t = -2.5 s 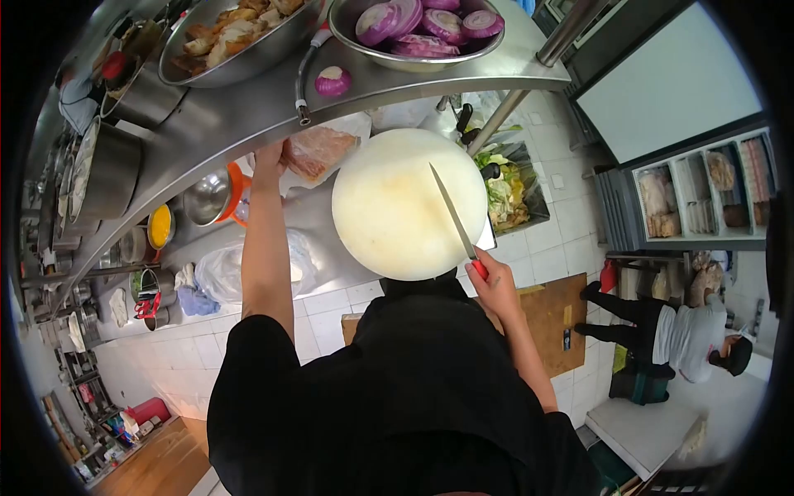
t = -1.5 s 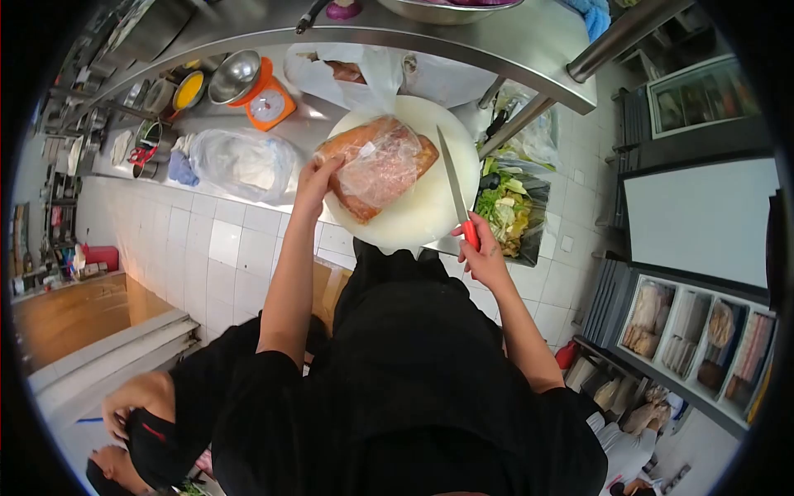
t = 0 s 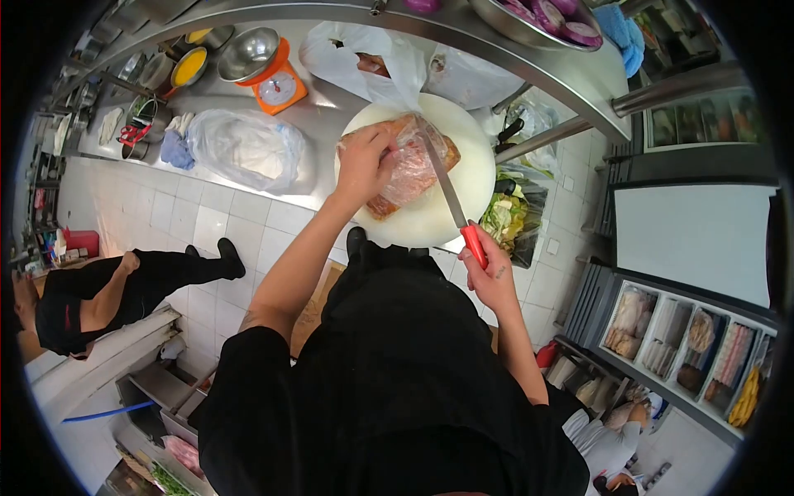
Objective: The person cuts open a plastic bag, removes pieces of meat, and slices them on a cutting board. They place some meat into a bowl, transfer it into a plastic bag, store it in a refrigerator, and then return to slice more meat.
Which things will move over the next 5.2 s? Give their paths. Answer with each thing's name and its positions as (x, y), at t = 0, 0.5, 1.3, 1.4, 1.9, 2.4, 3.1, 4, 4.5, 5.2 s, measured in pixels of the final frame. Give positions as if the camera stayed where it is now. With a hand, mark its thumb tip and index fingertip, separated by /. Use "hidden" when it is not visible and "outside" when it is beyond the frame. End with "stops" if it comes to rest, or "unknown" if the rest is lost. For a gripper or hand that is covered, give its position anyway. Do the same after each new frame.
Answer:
red-handled kitchen knife: (452, 198) (451, 202) (492, 180) (491, 177) (419, 169) (415, 170) (414, 168) (393, 145) (396, 154) (406, 165)
left hand: (395, 154)/(395, 147) (538, 205)/(544, 194) (441, 229)/(458, 205) (432, 211)/(443, 186) (332, 204)/(335, 193) (326, 193)/(329, 183) (337, 176)/(342, 164) (393, 192)/(391, 171) (389, 184)/(390, 171) (390, 182)/(391, 173)
right hand: (465, 252)/(470, 224) (466, 261)/(468, 241) (493, 232)/(495, 217) (491, 232)/(496, 215) (448, 225)/(455, 195) (442, 228)/(446, 187) (442, 228)/(442, 189) (419, 177)/(439, 179) (424, 193)/(443, 195) (424, 208)/(440, 207)

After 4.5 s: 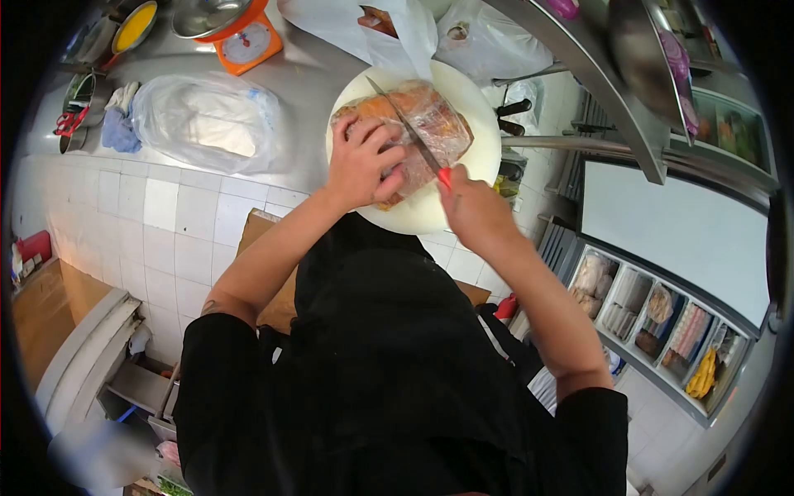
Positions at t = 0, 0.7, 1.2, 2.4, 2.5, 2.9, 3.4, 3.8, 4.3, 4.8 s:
red-handled kitchen knife: (413, 138) (410, 143) (419, 153) (475, 215) (473, 215) (451, 199) (435, 221) (437, 226) (417, 197) (404, 186)
large plastic-wrapped slab of meat: (407, 139) (412, 141) (413, 136) (438, 107) stops
left hand: (399, 170)/(402, 156) (399, 167)/(402, 157) (399, 168)/(403, 158) (375, 199)/(385, 146) (374, 205)/(392, 146) (373, 186)/(349, 150) (361, 197)/(361, 176) (391, 209)/(394, 192) stops
right hand: (447, 189)/(465, 190) (431, 194)/(446, 192) (435, 196)/(448, 191) (495, 257)/(501, 252) (494, 258)/(500, 250) (473, 256)/(478, 235) (464, 281)/(471, 261) (465, 284)/(475, 271) (449, 251)/(462, 250) (426, 233)/(438, 230)

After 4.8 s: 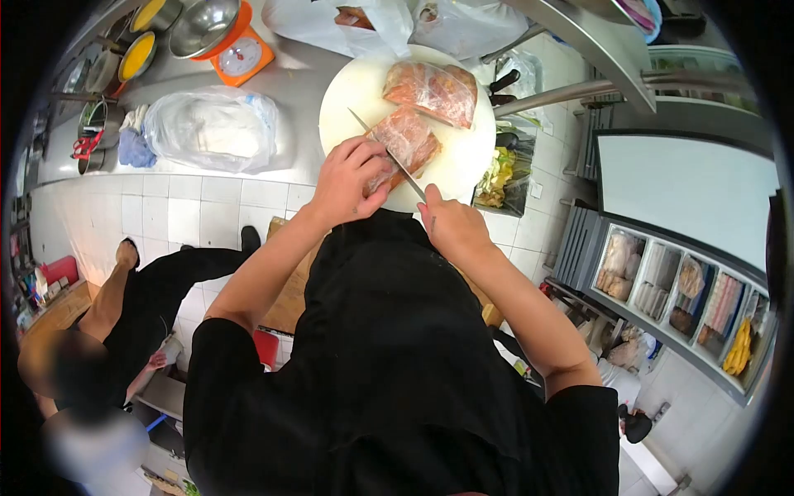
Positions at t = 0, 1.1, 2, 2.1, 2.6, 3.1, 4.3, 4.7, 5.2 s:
red-handled kitchen knife: (397, 162) (405, 175) (486, 243) (486, 246) (500, 220) (506, 221) (538, 235) (546, 251) (541, 248)
small plastic-wrapped chunk of meat: hidden (378, 178) (374, 71) (371, 68) (386, 62) stops
small block of orange-skinned meat: hidden (412, 141) (412, 141) (412, 141) (412, 141) (421, 158) (421, 124) stops
piece of clear plastic wrap: hidden hidden (411, 136) (411, 136) (411, 136) (420, 153) (465, 107) (562, 134) hidden
left hand: (383, 188)/(386, 170) (378, 197)/(382, 174) (380, 102)/(375, 60) (375, 96)/(370, 57) (403, 119)/(396, 83) (405, 178)/(423, 126) (470, 68)/(471, 67) (567, 128)/(560, 124) (490, 156)/(500, 136)
right hand: (424, 207)/(437, 204) (426, 220)/(436, 215) (479, 290)/(485, 293) (479, 292)/(485, 296) (504, 263)/(510, 265) (512, 263)/(517, 264) (528, 273)/(527, 274) (535, 285)/(534, 288) (534, 283)/(534, 283)

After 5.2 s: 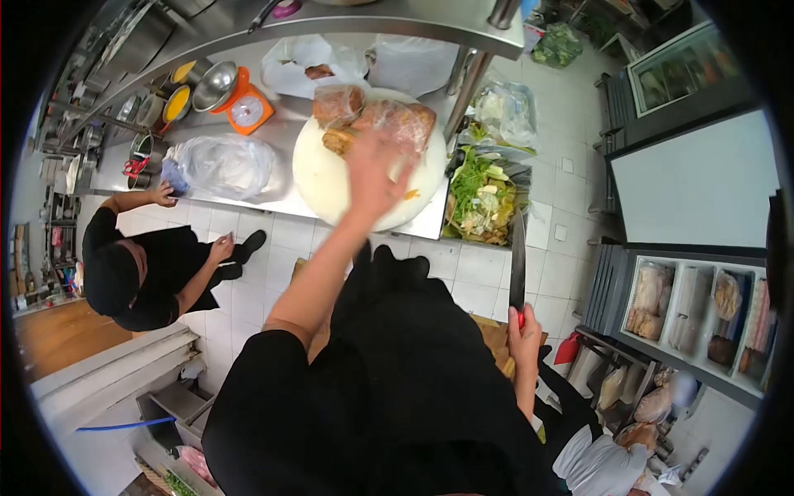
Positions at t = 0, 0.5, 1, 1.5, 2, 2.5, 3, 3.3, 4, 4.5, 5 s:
red-handled kitchen knife: (517, 270) (428, 255) (441, 248) (413, 198) (406, 198) (396, 195) (363, 181) (359, 180) (378, 198) (436, 205) (450, 209)
small block of orange-skinned meat: (340, 141) (334, 164) (335, 175) (349, 180) (357, 180) (350, 182) (341, 181) (338, 181) (339, 178) (327, 174) (326, 174)
left hand: (415, 167)/(416, 144) (343, 192)/(335, 162) (329, 193)/(351, 144) (355, 200)/(347, 155) (362, 209)/(350, 148) (361, 201)/(339, 151) (344, 193)/(343, 179) (344, 194)/(344, 178) (345, 194)/(348, 178) (335, 192)/(329, 169) (328, 188)/(333, 137)
right hand: (511, 309)/(513, 311) (446, 295)/(455, 297) (445, 293)/(455, 287) (438, 239)/(438, 219) (430, 231)/(437, 227) (420, 231)/(427, 226) (396, 219)/(404, 214) (390, 218)/(398, 212) (398, 231)/(407, 227) (453, 246)/(462, 242) (473, 250)/(474, 229)

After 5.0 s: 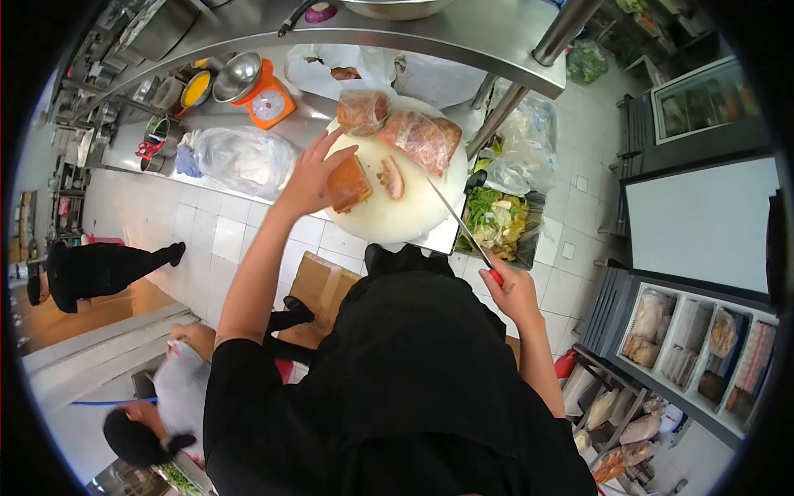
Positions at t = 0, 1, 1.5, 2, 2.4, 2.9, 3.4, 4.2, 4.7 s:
red-handled kitchen knife: (465, 229) (396, 207) (392, 209) (393, 221) (359, 181) (370, 190) (385, 210) (386, 206) (392, 211)
small block of orange-skinned meat: (346, 184) (346, 183) (353, 197) (354, 197) (354, 196) (355, 197) (352, 191) stops
left hand: (346, 196)/(356, 147) (351, 201)/(337, 171) (365, 210)/(347, 182) (364, 205)/(349, 185) (364, 204)/(349, 184) (364, 204)/(348, 185) (360, 199)/(343, 182) (355, 192)/(338, 178) (354, 196)/(339, 181)
right hand: (483, 272)/(487, 252) (419, 243)/(427, 237) (422, 254)/(429, 248) (432, 273)/(437, 266) (400, 226)/(400, 220) (402, 232)/(406, 226) (416, 240)/(417, 238) (417, 240)/(419, 235) (416, 248)/(422, 251)

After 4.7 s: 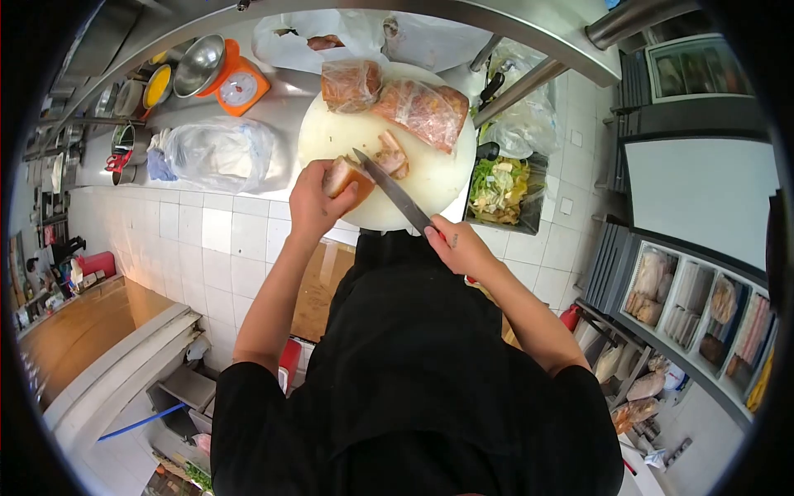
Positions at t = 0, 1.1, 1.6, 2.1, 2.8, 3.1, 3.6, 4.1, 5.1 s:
red-handled kitchen knife: (399, 198) (416, 219) (414, 225) (421, 219) (465, 220) (386, 211) (391, 193) stops
small block of orange-skinned meat: (347, 181) (353, 213) (353, 214) (316, 177) (324, 141) stops
left hand: (353, 184)/(333, 168) (349, 197)/(340, 193) (349, 197)/(337, 193) (313, 155)/(313, 156) (389, 185)/(366, 147) (296, 214)/(286, 185) (306, 274)/(304, 258) outside unknown
right hand: (428, 234)/(435, 236) (457, 261)/(463, 257) (465, 269)/(469, 264) (460, 250)/(466, 248) (483, 274)/(487, 251) (434, 245)/(419, 226) (432, 268)/(420, 253) (477, 408)/(485, 403) (462, 336)/(469, 327)

